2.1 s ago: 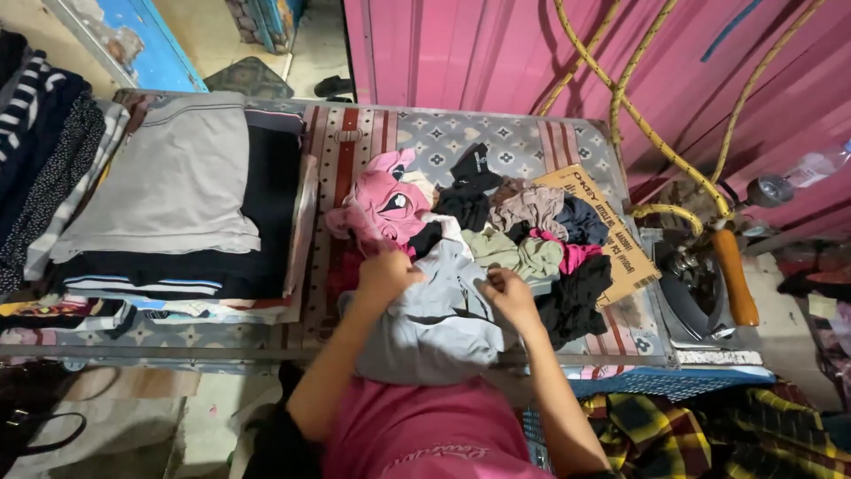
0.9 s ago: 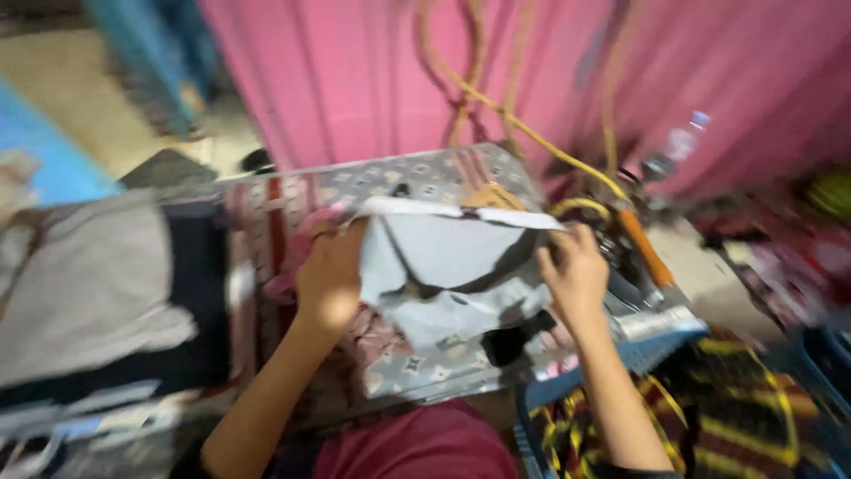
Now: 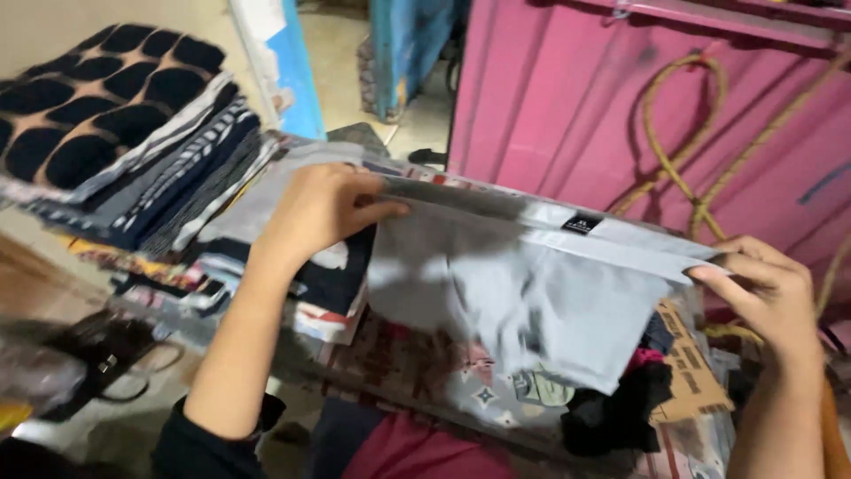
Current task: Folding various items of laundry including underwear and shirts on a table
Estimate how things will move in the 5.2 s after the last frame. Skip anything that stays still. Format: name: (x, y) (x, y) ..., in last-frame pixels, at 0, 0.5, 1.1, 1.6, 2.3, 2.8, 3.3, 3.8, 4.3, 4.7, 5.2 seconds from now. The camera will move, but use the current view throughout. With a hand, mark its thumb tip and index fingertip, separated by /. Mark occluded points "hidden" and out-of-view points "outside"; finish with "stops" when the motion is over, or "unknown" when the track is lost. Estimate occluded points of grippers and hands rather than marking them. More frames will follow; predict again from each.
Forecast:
light gray boxer briefs: (525, 279) (494, 251) (498, 273) (546, 294) (534, 335) (508, 365) (497, 388) (501, 388) (478, 366) (478, 340) (477, 349)
left hand: (404, 210)/(354, 217) (393, 153)/(382, 169) (360, 215)/(385, 194) (399, 237)/(391, 230) (397, 282)/(405, 269) (442, 272)/(442, 264) (520, 320)/(516, 312) (508, 332)/(514, 319) (470, 336)/(475, 324) (464, 307)/(471, 294) (434, 305)/(437, 297)
right hand: (693, 272)/(709, 279) (705, 284)/(694, 292) (663, 293)/(648, 273) (749, 301)/(772, 311) (739, 379)/(757, 371) (621, 332)/(629, 307) (522, 325)/(533, 296) (518, 331)/(524, 287) (526, 350)/(527, 332) (528, 352)/(545, 332) (543, 364)/(560, 371)

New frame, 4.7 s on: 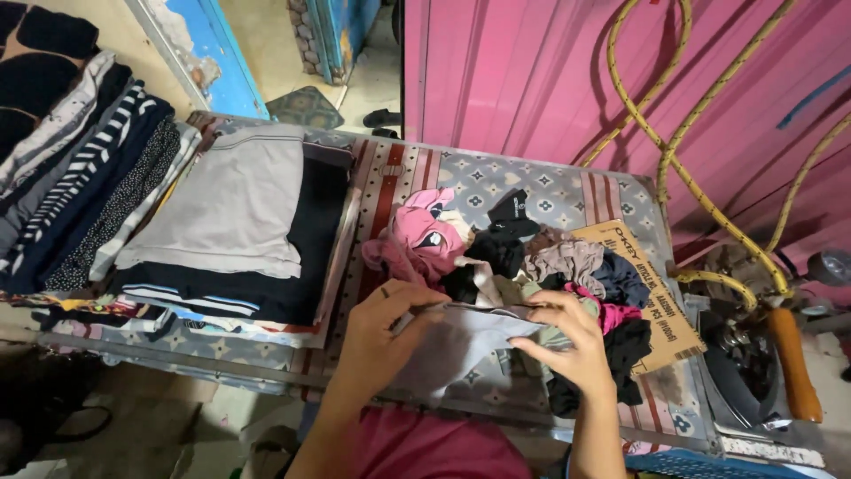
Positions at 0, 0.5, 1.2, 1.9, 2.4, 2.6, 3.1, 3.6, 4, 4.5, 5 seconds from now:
light gray boxer briefs: (459, 343) (459, 355) (470, 275) (442, 330) (453, 321) (453, 322) (451, 336) (451, 327) stops
left hand: (439, 314)/(444, 298) (405, 316)/(407, 305) (387, 300)/(397, 287) (384, 342)/(381, 333) (380, 349)/(381, 340) (386, 360)/(385, 348) (384, 361)/(383, 349) (381, 366)/(381, 356) (376, 352)/(378, 345) (373, 356)/(376, 349) (376, 363)/(379, 348)
right hand: (513, 343)/(529, 319) (530, 358)/(549, 361) (487, 358)/(477, 350) (453, 263)/(445, 252) (467, 239)/(465, 244) (498, 230)/(484, 231) (457, 270)/(457, 258) (455, 233)/(443, 222) (432, 246)/(444, 252) (437, 251)/(437, 250) (438, 261)/(441, 258)

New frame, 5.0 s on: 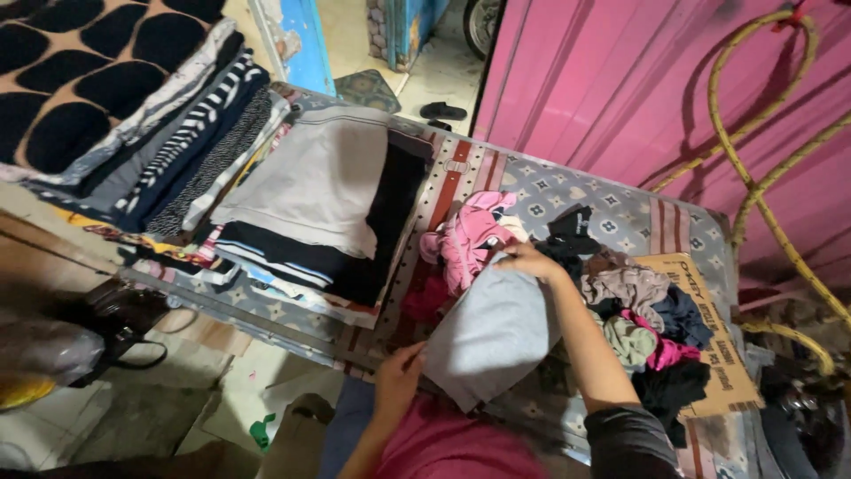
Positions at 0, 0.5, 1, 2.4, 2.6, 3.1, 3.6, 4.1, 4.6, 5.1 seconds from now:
light gray boxer briefs: (492, 330) (500, 288) (460, 314) (433, 432) (438, 433) (423, 343) (383, 181) (350, 195) (350, 201) (322, 185)
left hand: (422, 356)/(425, 341) (399, 332)/(405, 309) (350, 319)/(357, 294) (409, 475)/(432, 439) (421, 430)/(459, 375) (347, 374)/(355, 324) (276, 215)/(270, 192) (230, 181)/(222, 160) (240, 196)/(238, 183) (341, 240)/(332, 190)
right hand: (493, 266)/(495, 263) (584, 236)/(594, 231) (558, 266)/(563, 235) (466, 392)/(444, 401) (472, 415)/(452, 431) (474, 312)/(478, 325) (375, 41)/(359, 9) (326, 108)/(326, 102) (324, 108)/(317, 97) (319, 146)/(317, 113)

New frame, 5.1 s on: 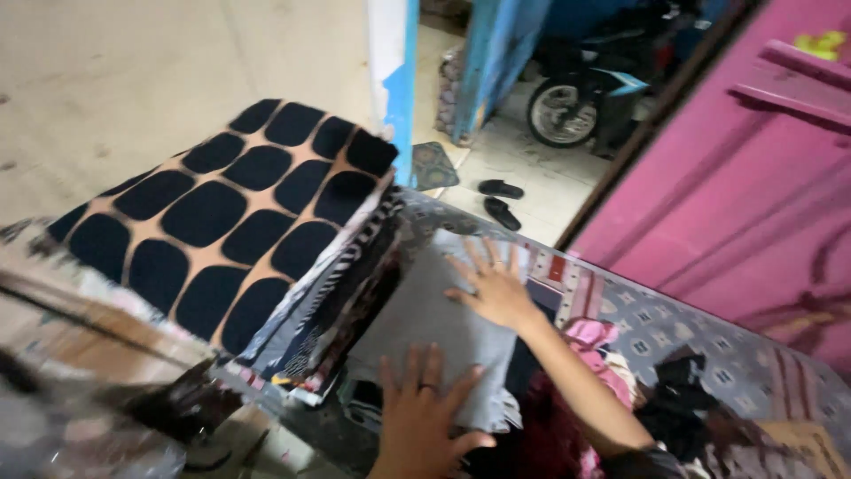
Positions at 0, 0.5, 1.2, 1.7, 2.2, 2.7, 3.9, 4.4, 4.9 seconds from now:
light gray boxer briefs: (439, 326) (438, 320) (431, 308) stops
small black garment: (676, 438) (676, 438) (686, 427) (645, 416) (656, 421) stops
left hand: (494, 438)/(479, 369) (482, 444)/(475, 379) (689, 453)/(688, 441) (653, 396)/(641, 396) (631, 444)/(624, 444) outside/(665, 407) (651, 379)/(673, 405) (646, 383)/(629, 366) outside/(620, 441)
right hand: (448, 294)/(446, 256) (476, 325)/(483, 277) outside outside outside outside outside outside outside

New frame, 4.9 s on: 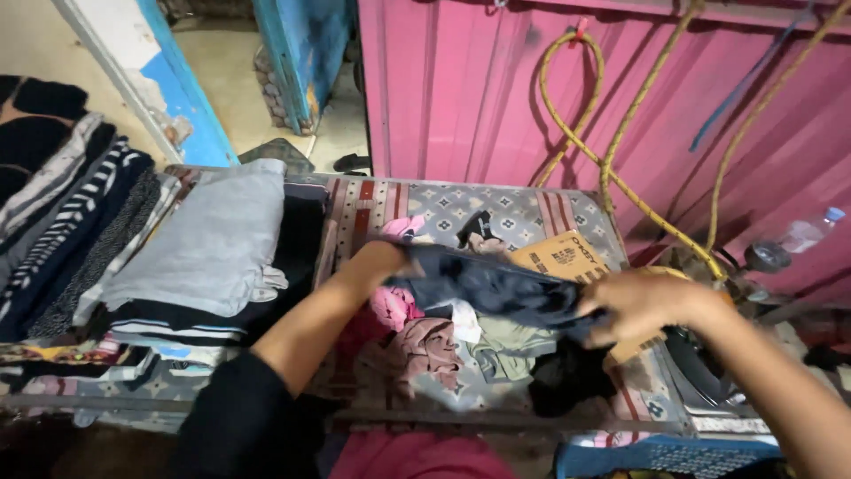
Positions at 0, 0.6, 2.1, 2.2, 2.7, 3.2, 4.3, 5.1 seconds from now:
dark navy boxer briefs: (492, 286) (449, 299) (440, 298) (445, 299) (460, 372) (460, 384) (426, 360) (408, 347)
left hand: (423, 298)/(412, 289) (406, 266)/(390, 245) (324, 255)/(331, 252) (321, 266)/(329, 263) (368, 282)/(375, 266) (449, 336)/(445, 310) (396, 330)/(406, 308) (318, 374)/(331, 361)
right hand: (587, 333)/(566, 305) (548, 327)/(534, 316) (633, 329)/(661, 313) (631, 345)/(655, 324) (560, 311)/(573, 292) (473, 342)/(468, 328) (485, 340)/(487, 328) (395, 429)/(386, 417)

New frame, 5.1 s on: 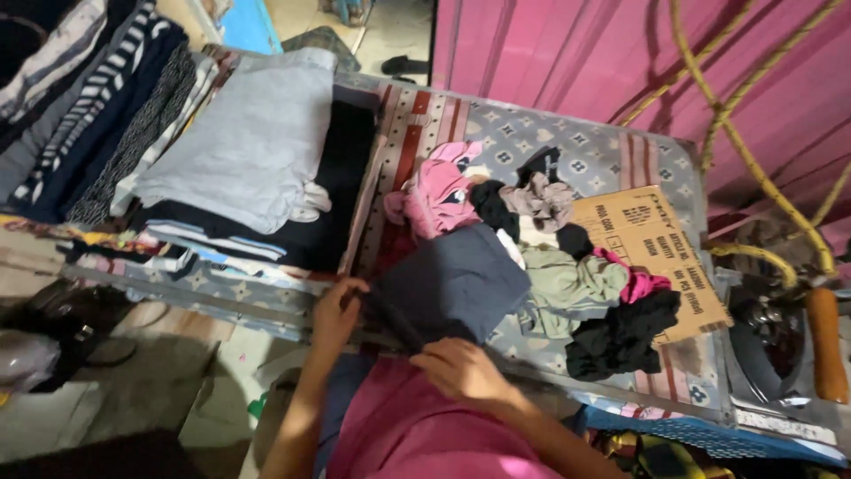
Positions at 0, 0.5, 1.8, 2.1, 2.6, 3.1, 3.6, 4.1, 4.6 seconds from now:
dark navy boxer briefs: (449, 289) (447, 305) (430, 340) (380, 353) (345, 334) outside (261, 149) (282, 161) (274, 164)
left hand: (353, 297)/(368, 286) (385, 316)/(367, 314) (426, 313)/(444, 269) (365, 329)/(375, 294) (283, 315)/(291, 294) unknown
right hand: (427, 371)/(418, 357) (431, 300)/(449, 258) (436, 310)/(409, 246) (405, 312)/(387, 293) (414, 276)/(414, 264) outside (302, 245)/(264, 220) (357, 154)/(370, 146) (361, 167)/(367, 171)

